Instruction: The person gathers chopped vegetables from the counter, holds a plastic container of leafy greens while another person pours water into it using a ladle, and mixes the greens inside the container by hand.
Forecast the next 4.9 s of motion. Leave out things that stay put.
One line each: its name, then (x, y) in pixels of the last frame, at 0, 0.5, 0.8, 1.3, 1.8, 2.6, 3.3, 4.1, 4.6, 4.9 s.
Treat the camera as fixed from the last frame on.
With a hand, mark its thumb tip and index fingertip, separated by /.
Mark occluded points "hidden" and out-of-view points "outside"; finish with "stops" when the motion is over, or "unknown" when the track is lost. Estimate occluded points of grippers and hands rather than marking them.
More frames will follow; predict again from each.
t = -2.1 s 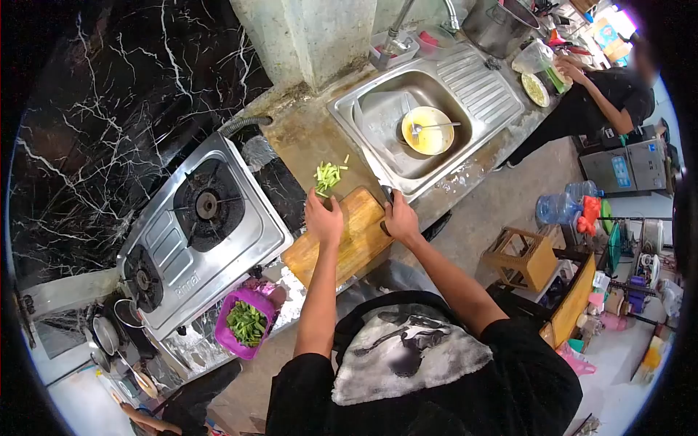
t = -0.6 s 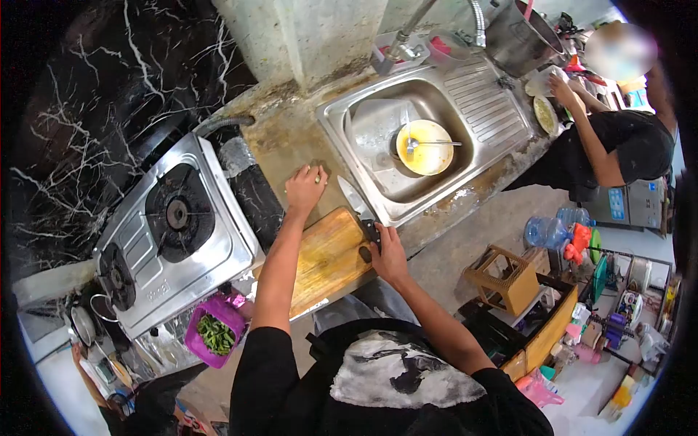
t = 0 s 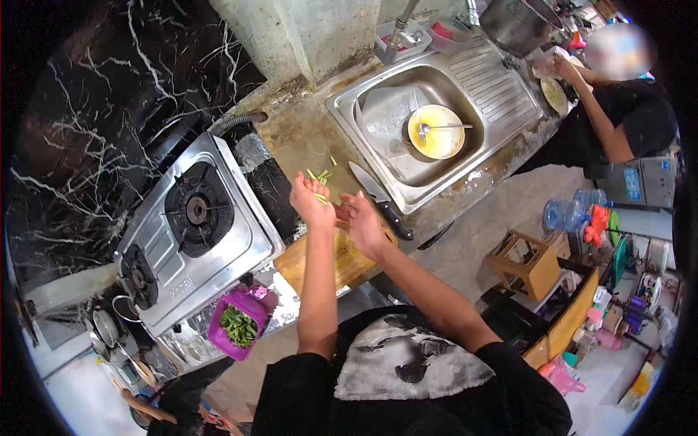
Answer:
handful of green stem scraps: (318, 197) (360, 230) (430, 272) (447, 254) hidden hidden hidden hidden hidden hidden
handful of green stem scraps: (321, 177) (321, 177) (321, 177) (321, 177) (321, 177) (327, 172) (334, 181) (369, 215) (390, 230) (413, 236)
left hand: (300, 172)/(306, 189) (384, 215)/(378, 228) (449, 268)/(447, 265) (463, 255)/(467, 244) (370, 212)/(364, 201) (333, 177)/(324, 165) (333, 196)/(331, 184) (371, 219)/(372, 206) (380, 225)/(375, 208) (340, 198)/(322, 180)
right hand: (356, 194)/(340, 199) (360, 207)/(348, 206) (432, 255)/(422, 249) (451, 250)/(445, 242) (462, 245)/(454, 239) (362, 218)/(359, 208) (378, 250)/(377, 246) (385, 204)/(369, 211) (396, 210)/(384, 219) (419, 217)/(408, 228)

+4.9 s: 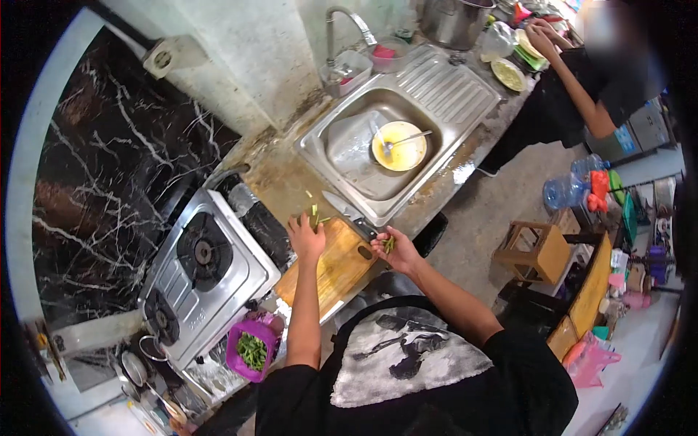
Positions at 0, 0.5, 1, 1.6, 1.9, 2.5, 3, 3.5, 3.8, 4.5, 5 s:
handful of green stem scraps: (388, 244) (392, 250) (391, 256) (389, 258) (393, 249) (386, 247) (379, 247) (397, 235) (440, 241) hidden hidden
left hand: (318, 224)/(300, 212) (317, 214)/(311, 206) (319, 208)/(313, 207) (318, 209)/(312, 207) (317, 211)/(313, 200) (303, 216)/(295, 206) (381, 244)/(382, 236) (331, 226)/(327, 222) (311, 222)/(303, 214) (313, 224)/(310, 221) (319, 220)/(316, 218)
right hand: (389, 225)/(380, 237) (391, 233)/(384, 245) (389, 240)/(383, 252) (387, 242)/(380, 254) (392, 234)/(385, 244) (384, 230)/(376, 241) (371, 228)/(365, 232) (400, 224)/(392, 228) (442, 226)/(434, 230) (431, 246)/(431, 245) (401, 247)/(397, 243)

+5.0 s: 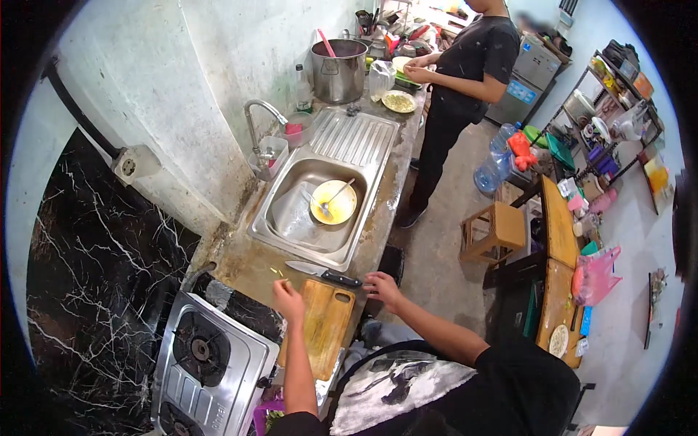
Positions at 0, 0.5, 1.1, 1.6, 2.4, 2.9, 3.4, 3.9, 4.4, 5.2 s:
few small green stem pieces: (277, 272) (277, 272) hidden hidden (278, 288) (276, 289) (278, 289) hidden hidden hidden
left hand: (292, 284)/(289, 283) (358, 305)/(355, 304) (284, 278)/(275, 267) (280, 278)/(276, 275) (281, 289)/(275, 281) (281, 289)/(275, 285) (278, 291)/(278, 286) (277, 290)/(275, 273) (281, 289)/(269, 267) (377, 327)/(375, 315)
right hand: (369, 277)/(365, 276) (374, 296)/(363, 301) (406, 279)/(406, 282) (413, 319)/(414, 319) (404, 329)/(407, 327) (395, 331)/(398, 327) (390, 325)/(393, 322) (403, 335)/(409, 329) (402, 330)/(411, 319) (372, 308)/(361, 313)

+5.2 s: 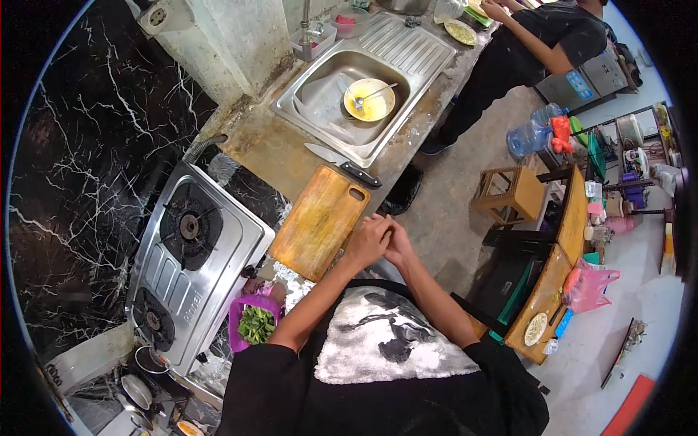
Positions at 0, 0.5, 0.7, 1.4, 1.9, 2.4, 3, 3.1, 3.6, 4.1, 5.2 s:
purple plastic container: (254, 323) (254, 323) (254, 323) (252, 340) (279, 349) (376, 276) (473, 139) (462, 140) (448, 94) (449, 9) outside
chopped leafy greens: (256, 325) (256, 325) (256, 325) (257, 326) (285, 333) (353, 251) (417, 165) (412, 170) (411, 126) (423, 58) (407, 32)
few small green stem pieces: hidden (407, 212) (410, 190) hidden hidden hidden hidden hidden hidden hidden hidden
left hand: (389, 234)/(391, 221) (393, 229)/(391, 227) (370, 247)/(368, 248) (259, 358)/(260, 358) (273, 364)/(261, 357) (328, 276)/(309, 265) (400, 181)/(372, 179) (393, 181)/(370, 179) (388, 154)/(365, 155) (413, 83)/(398, 86) (400, 53)/(390, 57)
right hand: (387, 214)/(373, 215) (407, 200)/(401, 203) (420, 183)/(407, 186) (382, 212)/(385, 226) (313, 288)/(307, 276) (379, 215)/(363, 200) (419, 178)/(401, 168) (422, 177)/(401, 172) (425, 134)/(413, 129) outside outside

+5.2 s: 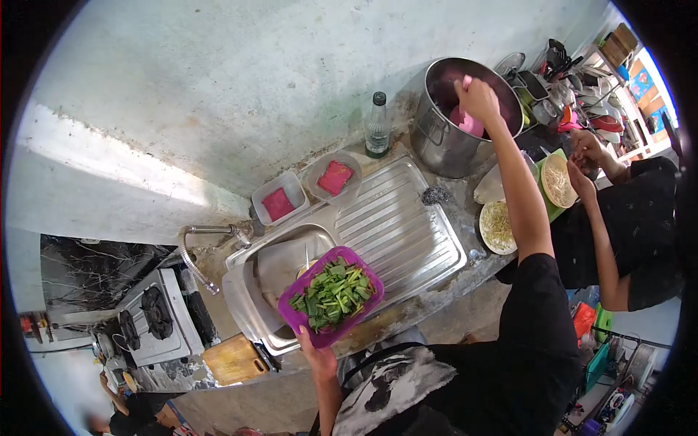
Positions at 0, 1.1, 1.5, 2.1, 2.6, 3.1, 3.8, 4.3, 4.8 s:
purple plastic container: (330, 296) (335, 273) (343, 259) (329, 270) (323, 274) (323, 279) (319, 304) (329, 330) (329, 342)
chopped leafy greens: (333, 294) (336, 278) (342, 265) (329, 275) (324, 279) (325, 283) (320, 308) (324, 337) (330, 343)
pink long-handled ladle: (467, 112) (518, 128) (446, 188) (360, 305) (367, 311) (335, 323) (487, 118) (495, 168) (495, 168)
left hand: (298, 328)/(302, 311) (304, 296)/(300, 282) (307, 283)/(307, 268) (296, 293)/(297, 278) (292, 302)/(293, 285) (295, 304)/(295, 293) (296, 335)/(287, 319) (312, 358)/(299, 342) (314, 366)/(302, 350)
right hand: (454, 83)/(467, 93) (596, 168)/(579, 152) (580, 230)/(552, 211) (469, 336)/(447, 318) (452, 355)/(440, 340) (431, 376)/(416, 373) (543, 131)/(529, 123) (337, 330)/(329, 304) (348, 350)/(323, 339)

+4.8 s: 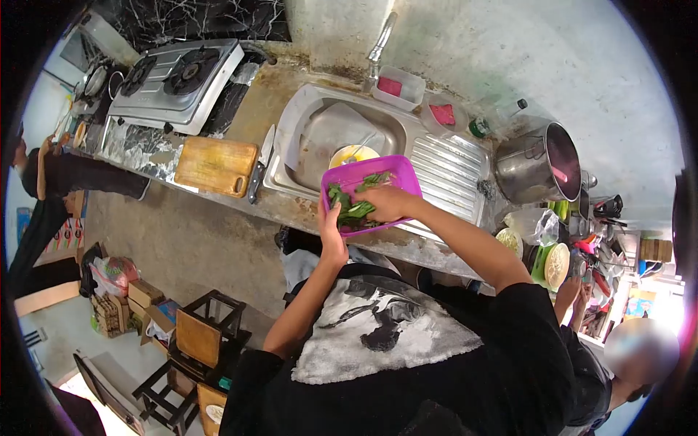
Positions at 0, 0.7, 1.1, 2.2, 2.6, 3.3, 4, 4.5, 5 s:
purple plastic container: (371, 195) (374, 190) (384, 201) (331, 229) (277, 233) (271, 233) (274, 237) (270, 236) (266, 230)
chopped leafy greens: (358, 203) (378, 193) (370, 199) (333, 235) (284, 227) (255, 231) (264, 233) (273, 243) (266, 242)
left hand: (337, 204)/(330, 187) (336, 196)/(331, 181) (355, 205)/(340, 189) (295, 226)/(291, 208) (249, 233)/(245, 214) (239, 232)/(242, 213) (243, 232)/(244, 211) (234, 229)/(242, 212) (229, 224)/(236, 207)
right hand: (367, 221)/(353, 195) (378, 211)/(370, 183) (373, 207)/(370, 181) (323, 252)/(308, 239) (282, 250)/(285, 212) (260, 249)/(247, 214) (267, 253)/(258, 226) (256, 261)/(258, 246) (242, 239)/(243, 228)

